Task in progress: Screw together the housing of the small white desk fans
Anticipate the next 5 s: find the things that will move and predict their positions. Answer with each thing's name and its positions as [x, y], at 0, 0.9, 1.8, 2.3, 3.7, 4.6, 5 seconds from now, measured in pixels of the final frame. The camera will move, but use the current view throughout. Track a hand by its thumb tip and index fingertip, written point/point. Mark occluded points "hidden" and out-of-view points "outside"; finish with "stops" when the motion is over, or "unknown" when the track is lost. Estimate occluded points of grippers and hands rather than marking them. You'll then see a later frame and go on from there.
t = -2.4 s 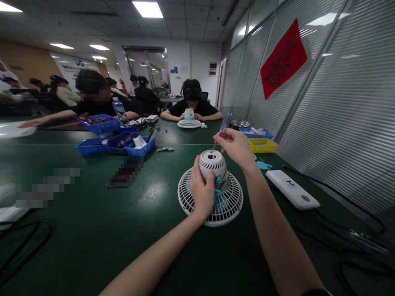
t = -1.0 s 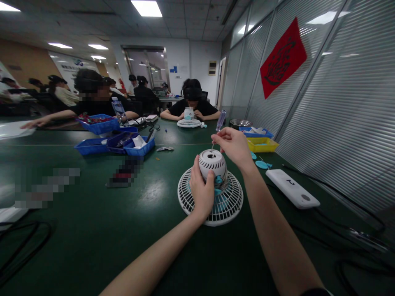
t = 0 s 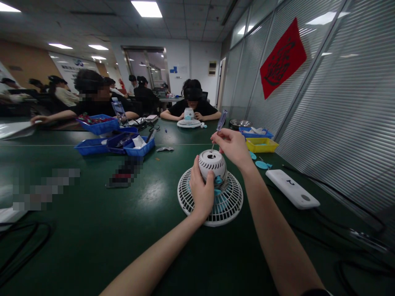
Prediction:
right hand: [212, 136]/[211, 141] [213, 135]/[221, 139] [214, 135]/[220, 138] [214, 135]/[221, 138] [213, 135]/[219, 138] stops

